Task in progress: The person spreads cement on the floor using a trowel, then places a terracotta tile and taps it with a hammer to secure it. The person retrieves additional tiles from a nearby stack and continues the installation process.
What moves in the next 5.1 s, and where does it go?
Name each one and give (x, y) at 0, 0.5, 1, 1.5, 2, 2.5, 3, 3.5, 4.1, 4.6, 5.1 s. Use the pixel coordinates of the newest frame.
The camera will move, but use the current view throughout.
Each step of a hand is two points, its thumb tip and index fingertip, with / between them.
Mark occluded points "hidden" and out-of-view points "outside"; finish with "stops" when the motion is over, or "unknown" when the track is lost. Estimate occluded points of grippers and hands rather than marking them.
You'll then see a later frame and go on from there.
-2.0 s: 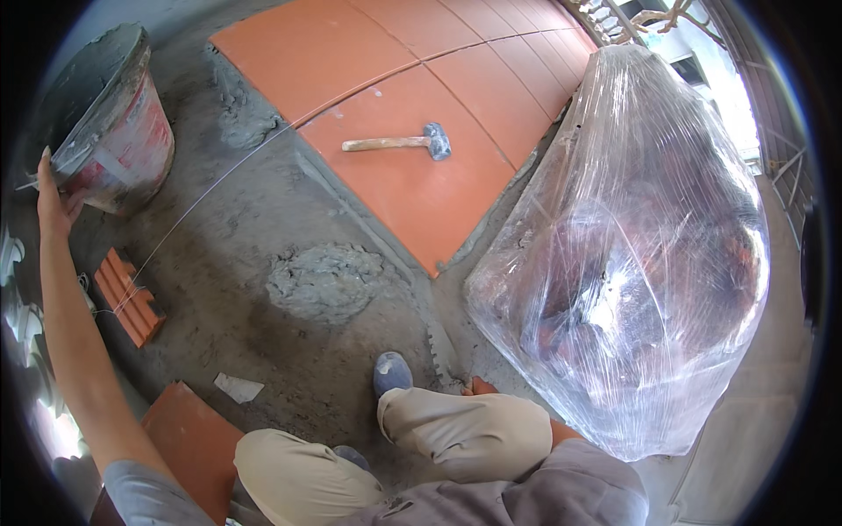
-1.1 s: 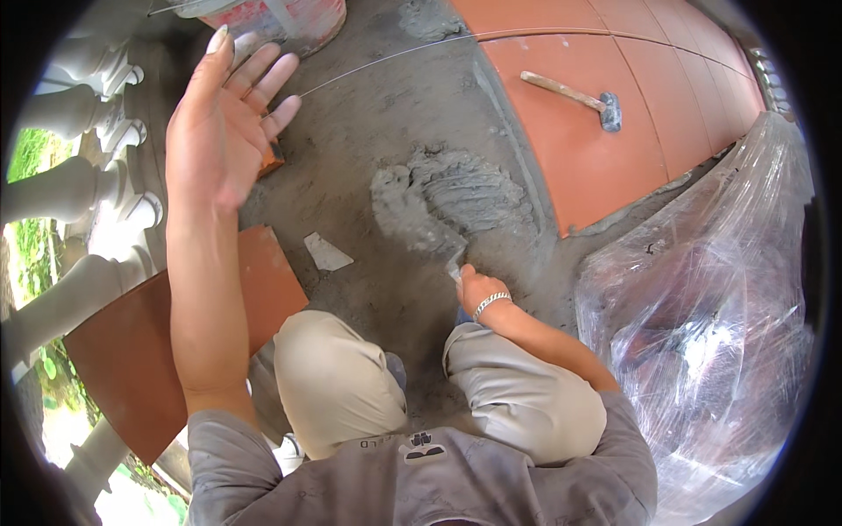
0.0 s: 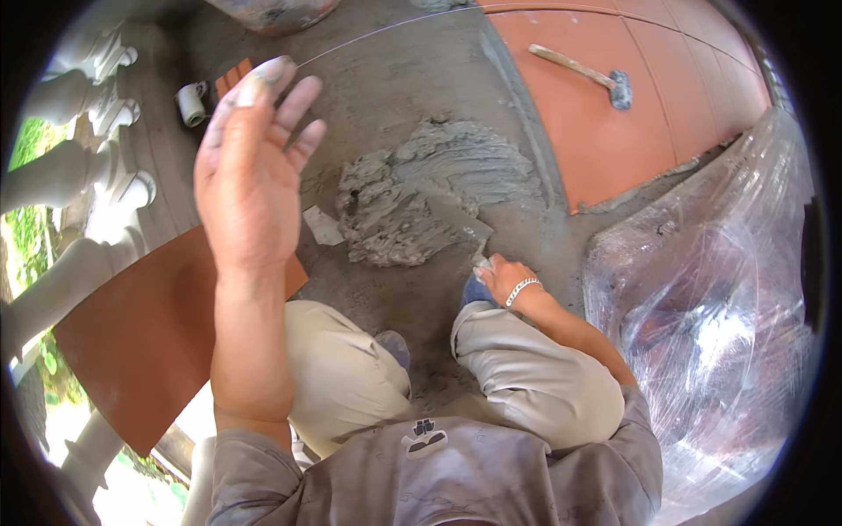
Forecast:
notched trowel with wooden handle: (474, 239) (530, 230) (495, 218) (417, 218) (524, 162) (417, 210) (385, 152) (470, 117) (514, 155) (517, 146) (508, 186)
left hand: (241, 88)/(277, 63) (246, 93)/(275, 65) (224, 101)/(257, 75) (175, 144)/(203, 113) (138, 185)/(164, 147) (141, 177)/(169, 144) (149, 175)/(173, 140) (146, 182)/(169, 147) (160, 179)/(184, 142) (156, 185)/(182, 148) (163, 175)/(192, 142)
right hand: (478, 272)/(494, 268) (528, 254)/(543, 254) (494, 245)/(513, 242) (445, 245)/(463, 232) (514, 180)/(533, 181) (436, 233)/(453, 217) (404, 158)/(427, 147) (480, 129)/(500, 132) (523, 159)/(527, 186) (520, 153)/(513, 181) (510, 200)/(502, 226)

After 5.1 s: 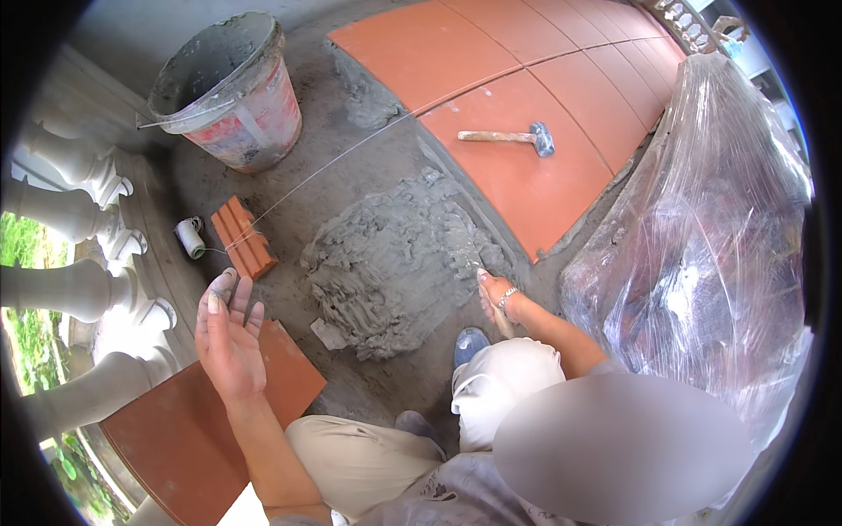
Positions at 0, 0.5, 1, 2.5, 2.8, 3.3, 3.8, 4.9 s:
notched trowel with wooden handle: (474, 263) (473, 253) (470, 293) (460, 211) (455, 209) (452, 184) (447, 195) (424, 215)
left hand: (208, 302)/(223, 277) (212, 297)/(229, 271) (223, 287)/(236, 265) (221, 304)/(231, 283) (222, 304)/(232, 282) (227, 301)/(236, 282) (234, 294)/(243, 277) (288, 282)/(291, 268)
right hand: (478, 274)/(479, 298) (479, 260)/(478, 286) (480, 289)/(485, 316) (458, 226)/(469, 220) (451, 221)/(463, 210) (450, 193)/(462, 191) (450, 195)/(460, 203) (423, 220)/(428, 228)

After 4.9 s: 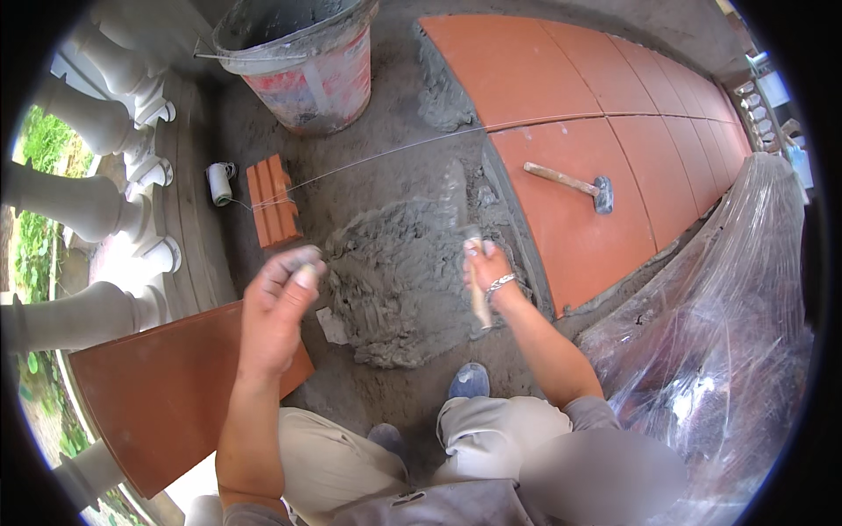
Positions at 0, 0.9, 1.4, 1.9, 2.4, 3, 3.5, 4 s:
notched trowel with wooden handle: (468, 237) (351, 235) (358, 242) (344, 265) (338, 252) (456, 293) (398, 284) (403, 225)
left hand: (311, 275)/(318, 257) (348, 322)/(347, 312) (370, 318)/(365, 309) (358, 317)/(354, 317) (354, 317)/(350, 310) (257, 264)/(250, 244) (262, 272)/(259, 251) (258, 278)/(256, 257)
right hand: (466, 242)/(468, 251) (478, 170)/(479, 169) (487, 168)/(488, 169) (323, 146)/(321, 131) (298, 229)/(318, 216) (461, 318)/(475, 301) (422, 298)/(437, 282) (405, 241)/(425, 238)

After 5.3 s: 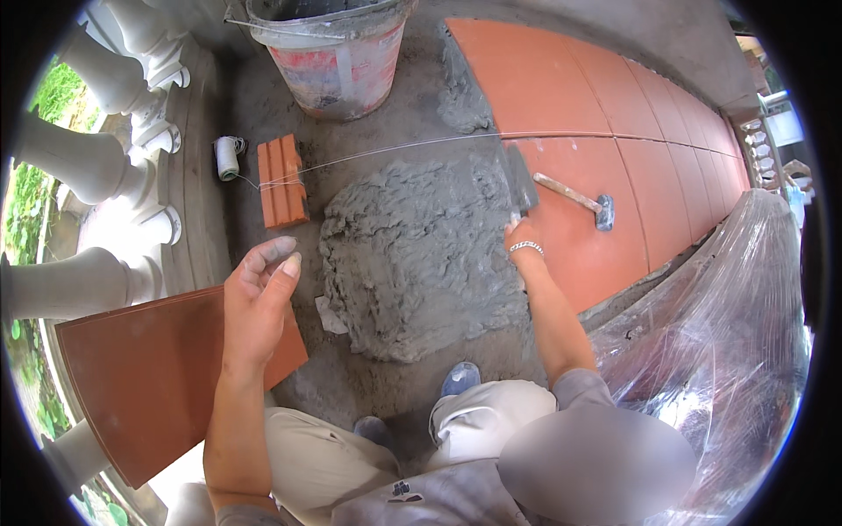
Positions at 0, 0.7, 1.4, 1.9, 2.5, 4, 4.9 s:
notched trowel with wooden handle: (518, 204) (485, 209) (500, 210) (417, 233) (385, 234) (524, 350) (471, 346)
left hand: (291, 263)/(291, 246) (312, 261)/(307, 242) (307, 267)/(303, 247) (287, 257)/(283, 241) (280, 267)/(278, 247) (487, 261)/(471, 239) (502, 262)/(489, 247)
right hand: (504, 226)/(520, 226) (477, 227)/(492, 226) (492, 228)/(506, 229) (420, 258)/(430, 250) (417, 257)/(420, 253) (517, 368)/(528, 369) (498, 365)/(498, 360)

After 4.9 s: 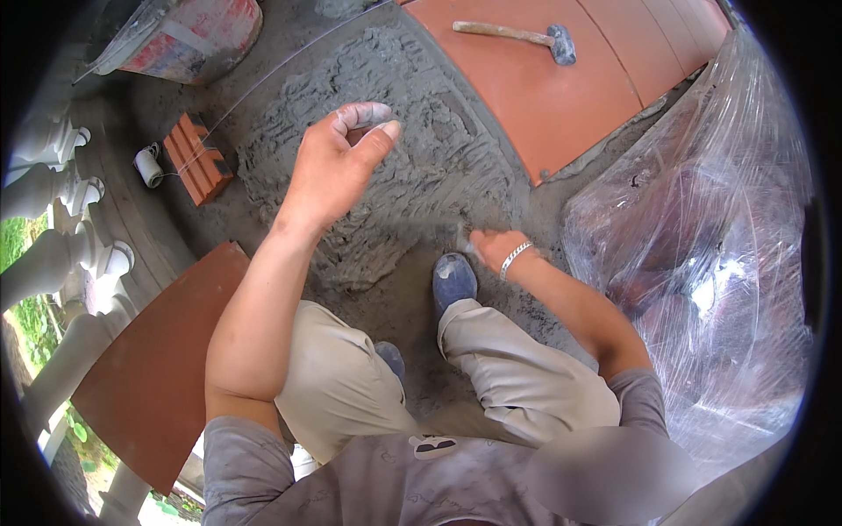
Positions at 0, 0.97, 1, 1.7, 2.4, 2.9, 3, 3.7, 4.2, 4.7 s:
notched trowel with wooden handle: (450, 234) (503, 151) (503, 151) (422, 259) (387, 275) (349, 175) (346, 153) (397, 111) (382, 117) (311, 169)
left hand: (395, 129)/(386, 117) (327, 157)/(323, 141) (325, 158)/(322, 143) (328, 152)/(325, 138) (224, 178)/(232, 160) (136, 247)/(148, 219) (136, 253)/(146, 226) (144, 248)/(153, 225) (152, 239)/(159, 220) (159, 224)/(167, 206)
right hand: (487, 247)/(486, 241) (499, 176)/(517, 171) (498, 176)/(516, 171) (456, 270)/(460, 263) (422, 287)/(427, 275) (374, 198)/(385, 182) (366, 174)/(378, 159) (402, 132)/(418, 119) (385, 145)/(404, 129) (327, 190)/(344, 172)

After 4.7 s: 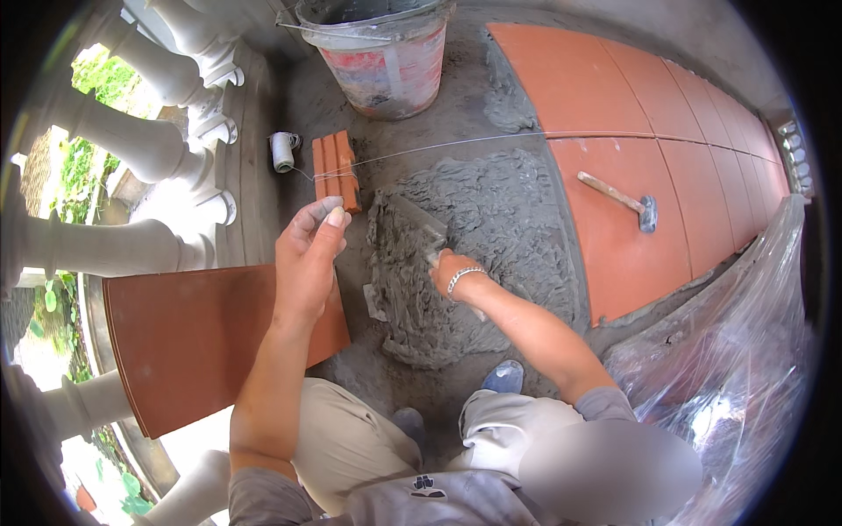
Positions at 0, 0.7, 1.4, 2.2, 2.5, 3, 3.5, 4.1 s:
notched trowel with wooden handle: (432, 242) (526, 211) (532, 142) (518, 132) (526, 137) (444, 203) (431, 217) (448, 318)
left hand: (334, 212)/(337, 202) (311, 226)/(316, 212) (302, 261)/(302, 237) (301, 261)/(304, 237) (305, 261)/(303, 236) (286, 263)/(290, 233) (281, 261)/(283, 234) (293, 255)/(295, 230)
right hand: (438, 266)/(455, 258) (523, 227)/(537, 224) (522, 147)/(526, 157) (525, 134)/(517, 141) (538, 143)/(523, 143) (458, 229)/(458, 207) (463, 233)/(454, 223) (486, 329)/(469, 317)

